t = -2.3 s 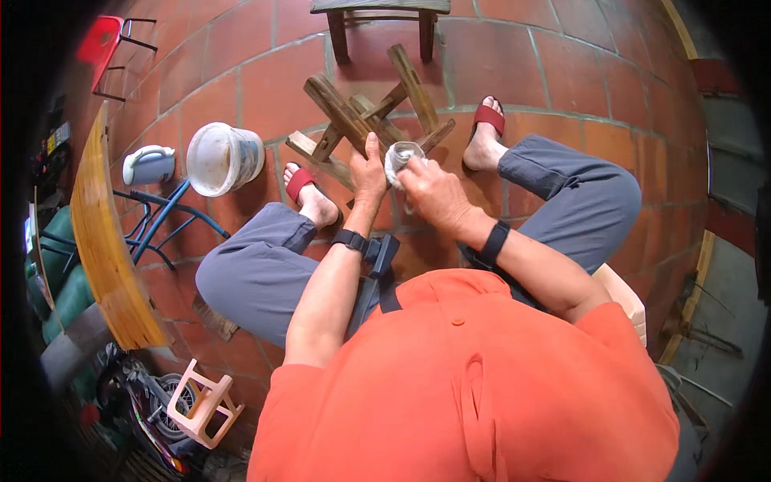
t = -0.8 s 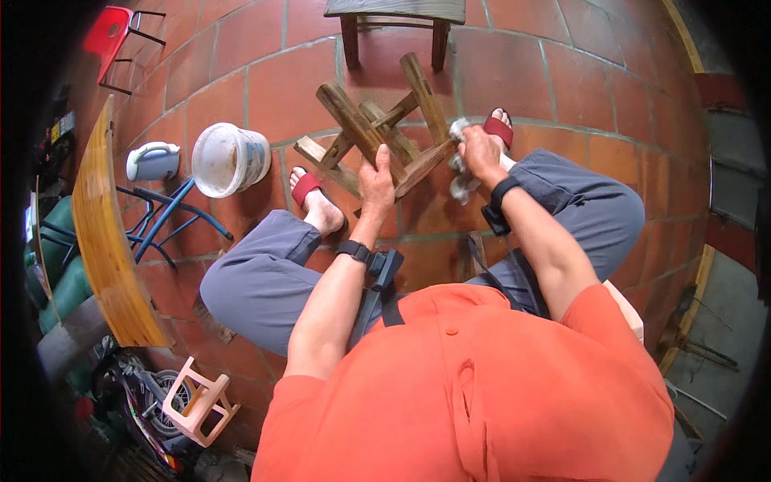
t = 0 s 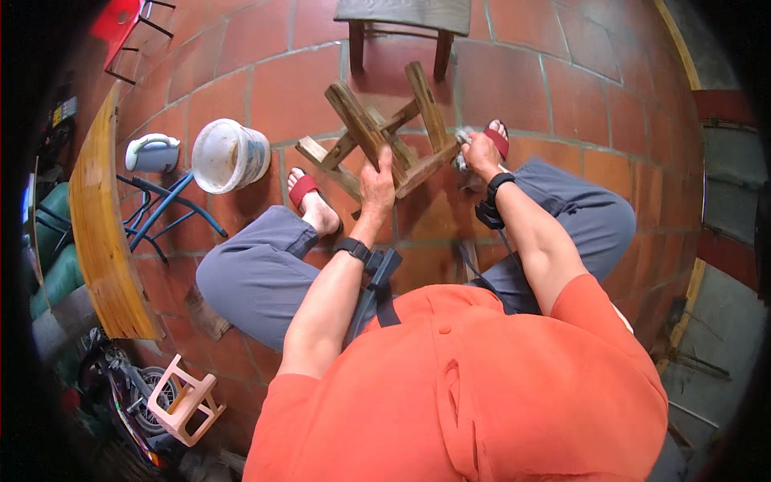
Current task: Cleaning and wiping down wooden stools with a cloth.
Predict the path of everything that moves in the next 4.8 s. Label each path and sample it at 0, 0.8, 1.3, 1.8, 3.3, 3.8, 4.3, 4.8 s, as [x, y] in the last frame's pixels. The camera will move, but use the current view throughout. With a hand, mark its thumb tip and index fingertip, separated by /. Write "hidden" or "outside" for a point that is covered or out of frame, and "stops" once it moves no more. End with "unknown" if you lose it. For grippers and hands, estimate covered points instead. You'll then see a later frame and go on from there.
off-white cleaning cloth: [464, 151] [482, 156] [446, 164] [427, 173] [447, 182] [418, 198] [438, 153] [463, 143]
right hand: [467, 146]/[471, 137] [497, 141]/[500, 133] [447, 174]/[448, 161] [435, 184]/[437, 170] [445, 163]/[449, 153] [422, 187]/[424, 174] [441, 171]/[445, 161] [465, 148]/[471, 141]

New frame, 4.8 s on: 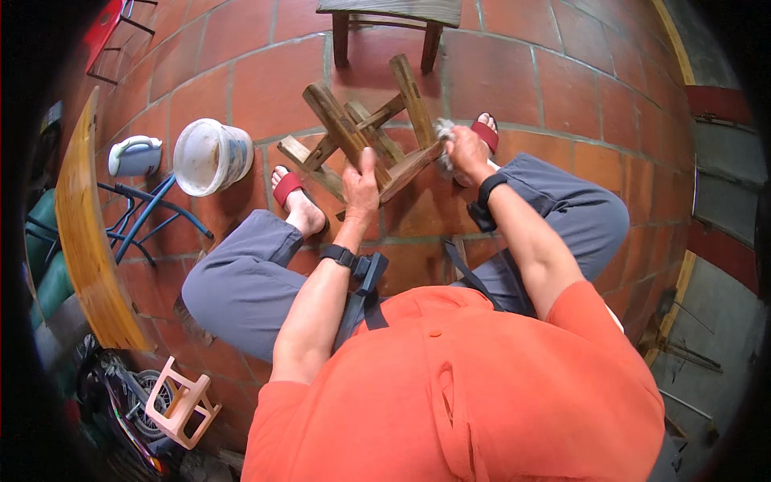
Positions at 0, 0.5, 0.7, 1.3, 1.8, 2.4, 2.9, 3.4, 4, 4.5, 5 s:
off-white cleaning cloth: [445, 139] [458, 133] [441, 136] [439, 146] [439, 152] [436, 85] [425, 89] [432, 127] [433, 106] [409, 73] [403, 74]
left hand: [367, 150]/[366, 154] [367, 148]/[363, 150] [365, 151]/[361, 154] [371, 148]/[366, 150] [378, 145]/[370, 150] [381, 154]/[371, 153] [371, 152]/[368, 153] [370, 138]/[364, 136] [373, 144]/[368, 146] [379, 140]/[371, 147] [379, 140]/[368, 152]
right hand: [446, 144]/[452, 136] [475, 119]/[464, 115] [448, 118]/[450, 115] [437, 133]/[442, 128] [433, 138]/[441, 137] [433, 92]/[441, 83] [424, 84]/[429, 76] [441, 133]/[440, 126] [439, 118]/[441, 115] [421, 80]/[422, 80] [417, 84]/[420, 81]

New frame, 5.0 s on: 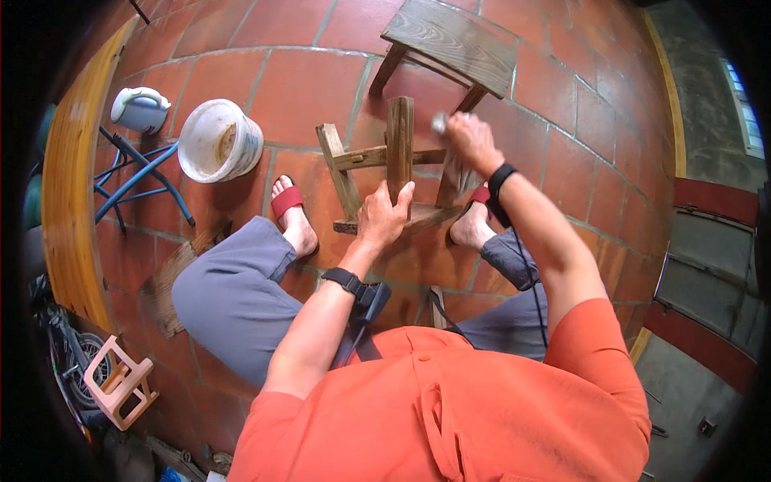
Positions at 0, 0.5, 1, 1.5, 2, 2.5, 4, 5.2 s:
small brown wooden stool: [395, 169] [402, 166] [396, 164] [393, 165] [393, 168] [405, 169] [411, 195] [420, 190]
off-white cleaning cloth: [441, 124] [425, 196] [436, 144] [429, 206] [409, 211] [420, 207] [423, 260] [421, 226]
left hand: [409, 186]/[390, 192] [411, 185]/[392, 190] [413, 183]/[398, 186] [403, 182]/[392, 181] [405, 186]/[390, 187] [414, 190]/[396, 189] [419, 223]/[403, 211] [423, 218]/[407, 206]
right hand: [451, 138]/[454, 136] [436, 194]/[439, 195] [450, 152]/[454, 152] [427, 207]/[423, 200] [421, 219]/[420, 217] [434, 218]/[431, 215] [422, 239]/[424, 235] [430, 238]/[430, 233]

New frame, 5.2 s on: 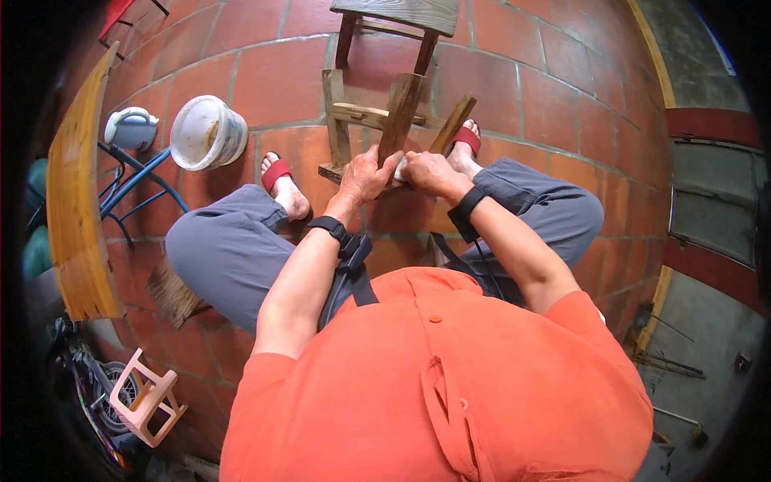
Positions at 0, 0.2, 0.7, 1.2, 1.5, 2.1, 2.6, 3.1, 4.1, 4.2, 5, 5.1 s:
small brown wooden stool: [390, 131] [384, 133] [380, 130] [380, 127] [360, 127] [356, 129] [356, 128] [351, 128] [352, 129] [351, 128] [351, 125] [347, 130]
off-white cleaning cloth: [402, 170] [403, 179] [417, 172] [429, 173] [434, 167] [425, 149] [422, 128] [408, 158] [413, 136] [415, 132] [409, 181] [418, 182]
left hand: [398, 155]/[383, 151] [397, 157]/[383, 153] [409, 145]/[394, 147] [415, 143]/[401, 142] [384, 131]/[383, 136] [384, 130]/[380, 135] [387, 129]/[386, 137] [379, 138]/[381, 151] [377, 140]/[379, 153] [373, 138]/[377, 148] [376, 131]/[378, 141] [373, 134]/[376, 154]
right hand: [414, 180]/[413, 176] [405, 180]/[408, 177] [426, 175]/[426, 173] [439, 168]/[435, 163] [455, 153]/[445, 149] [428, 149]/[421, 140] [430, 139]/[423, 128] [422, 177]/[412, 159] [421, 148]/[420, 146] [423, 141]/[423, 140] [420, 175]/[413, 159] [431, 173]/[419, 160]

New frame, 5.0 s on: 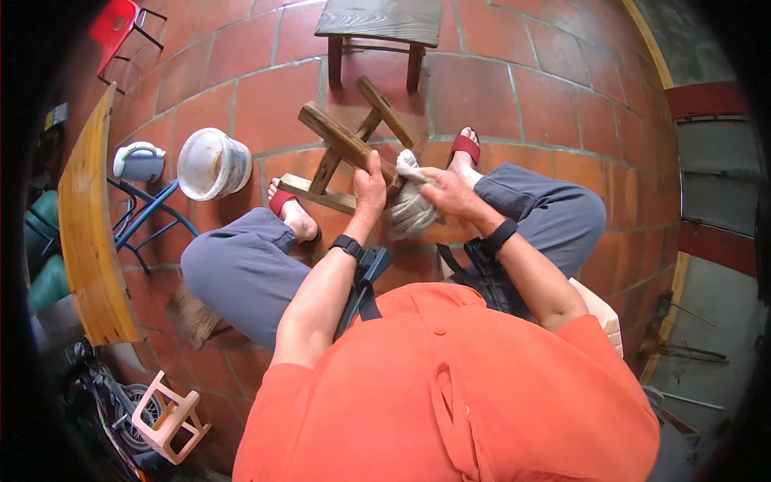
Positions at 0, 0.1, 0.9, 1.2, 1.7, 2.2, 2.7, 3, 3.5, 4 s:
small brown wooden stool: [349, 148] [346, 154] [345, 157] [359, 136] [355, 137] stops
off-white cleaning cloth: [410, 199] [417, 199] [402, 137] [417, 114] [396, 166] [401, 144] [414, 184] [408, 177] [389, 175] [397, 164]
left hand: [373, 152]/[377, 162] [371, 156]/[376, 174] [384, 144]/[379, 137] [360, 161]/[352, 166] [346, 156]/[349, 162] [348, 156]/[355, 160] [350, 156]/[360, 160] [359, 159]/[365, 163] stops
right hand: [419, 193]/[412, 177] [429, 190]/[417, 177] [412, 149]/[406, 132] [423, 131]/[422, 116] [405, 189]/[396, 170] [409, 172]/[400, 157] [435, 157]/[418, 155] [420, 147]/[411, 144] [394, 168]/[400, 157] [403, 160]/[409, 148]

